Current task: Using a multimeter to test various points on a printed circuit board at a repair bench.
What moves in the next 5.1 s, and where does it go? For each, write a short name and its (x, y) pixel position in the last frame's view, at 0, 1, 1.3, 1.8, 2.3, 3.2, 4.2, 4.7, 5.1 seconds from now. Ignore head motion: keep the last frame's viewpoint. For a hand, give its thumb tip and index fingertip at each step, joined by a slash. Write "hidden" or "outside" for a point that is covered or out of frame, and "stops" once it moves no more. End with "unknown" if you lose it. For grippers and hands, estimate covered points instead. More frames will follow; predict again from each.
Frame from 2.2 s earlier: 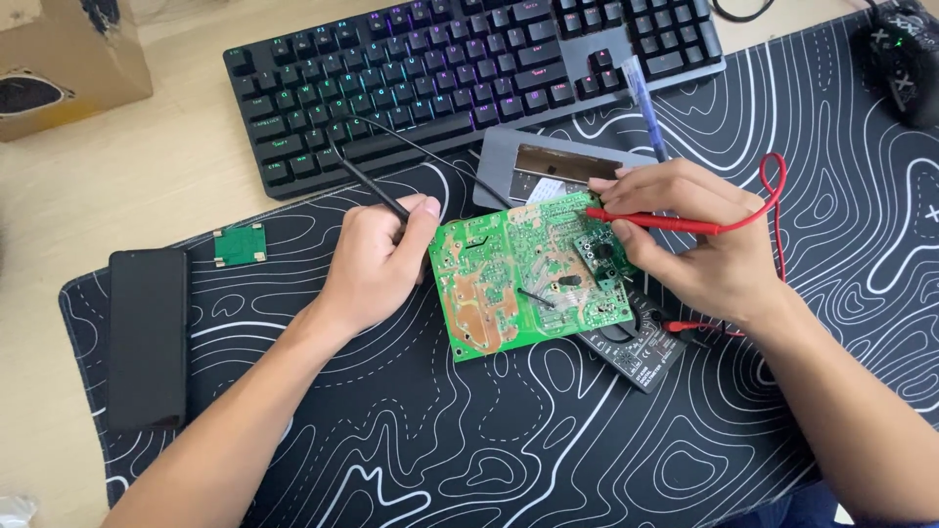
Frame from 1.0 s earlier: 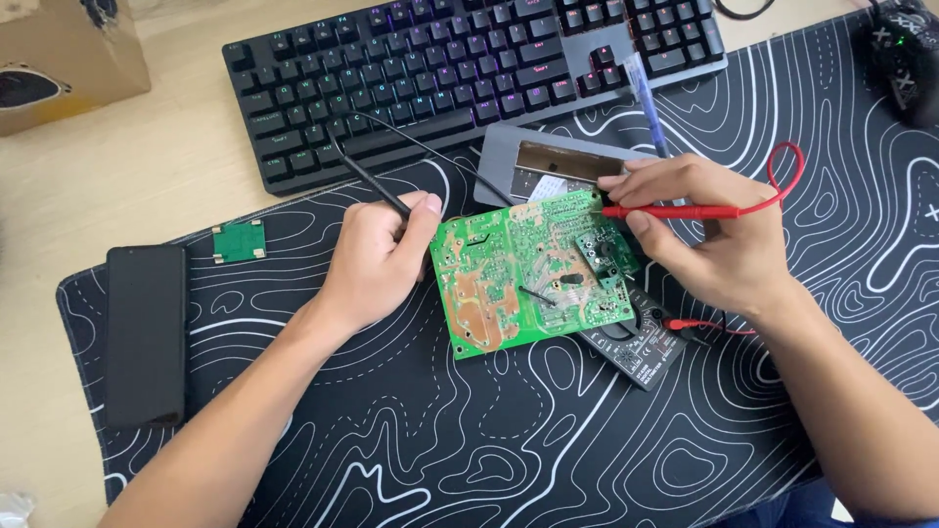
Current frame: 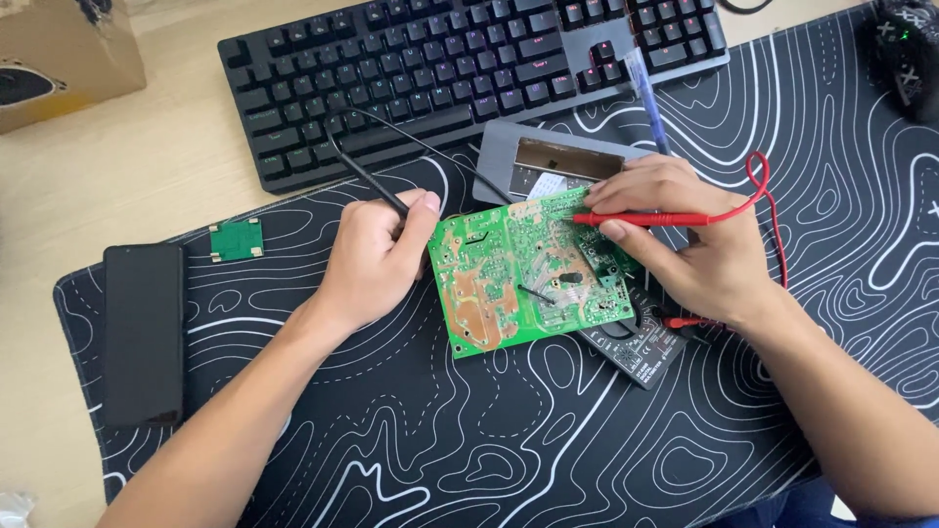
red multimeter probe: (643, 220) (657, 214) (666, 212) (674, 210) (667, 213) (658, 215) (672, 212) (638, 226) (642, 234)
right hand: (601, 228)/(596, 210) (616, 219)/(610, 211) (624, 215)/(616, 206) (629, 212)/(623, 211) (622, 216)/(617, 211) (614, 219)/(612, 216) (629, 214)/(624, 200) (581, 299)/(606, 222) (595, 278)/(599, 236)

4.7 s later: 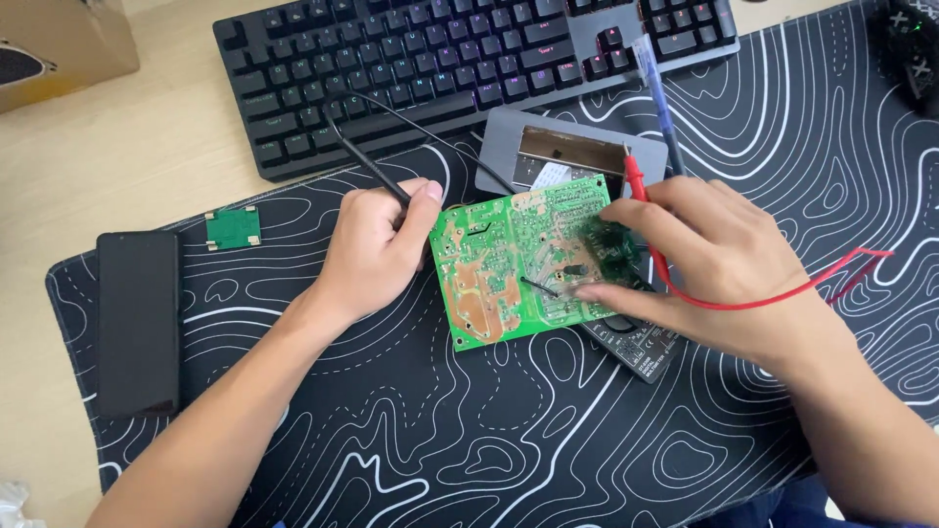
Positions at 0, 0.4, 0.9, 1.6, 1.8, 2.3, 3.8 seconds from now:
red multimeter probe: (646, 217) (650, 225) (668, 213) (712, 228) (714, 233) (714, 235) (684, 244)
small dark green circuit board with black joystick switch: (612, 246) (619, 249) (632, 235) (652, 261) (655, 265) (641, 253) (641, 270)
right hand: (586, 291)/(613, 213) (601, 270)/(605, 227) (614, 256)/(623, 214) (656, 264)/(698, 250) (659, 253)/(723, 263) (661, 243)/(702, 259) (656, 307)/(635, 261)

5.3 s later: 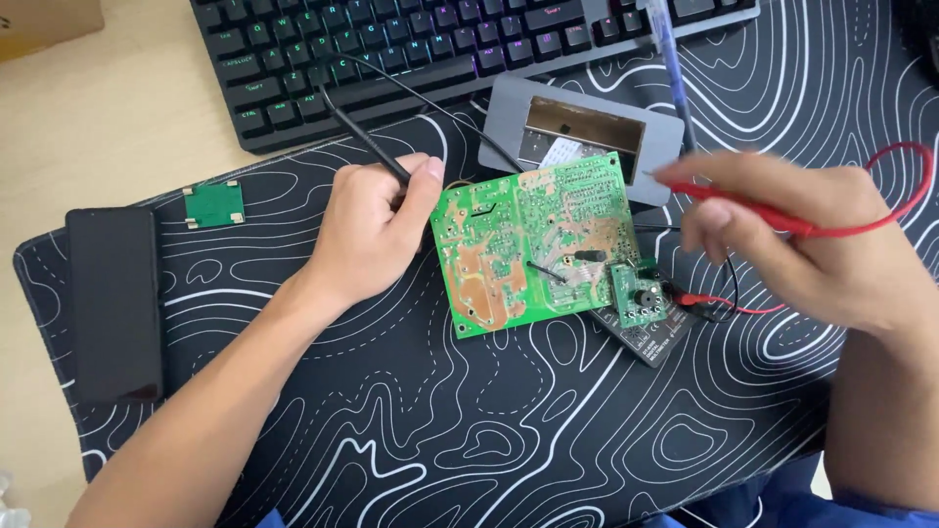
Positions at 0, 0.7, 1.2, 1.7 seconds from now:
red multimeter probe: (739, 204) (676, 198) (672, 195) (672, 204)
left hand: (434, 164)/(392, 220) (439, 166)/(423, 219) (437, 162)/(417, 225) (433, 164)/(423, 234)
right hand: (703, 217)/(669, 190) (640, 206)/(626, 192) (630, 203)/(626, 190) (626, 212)/(622, 199)

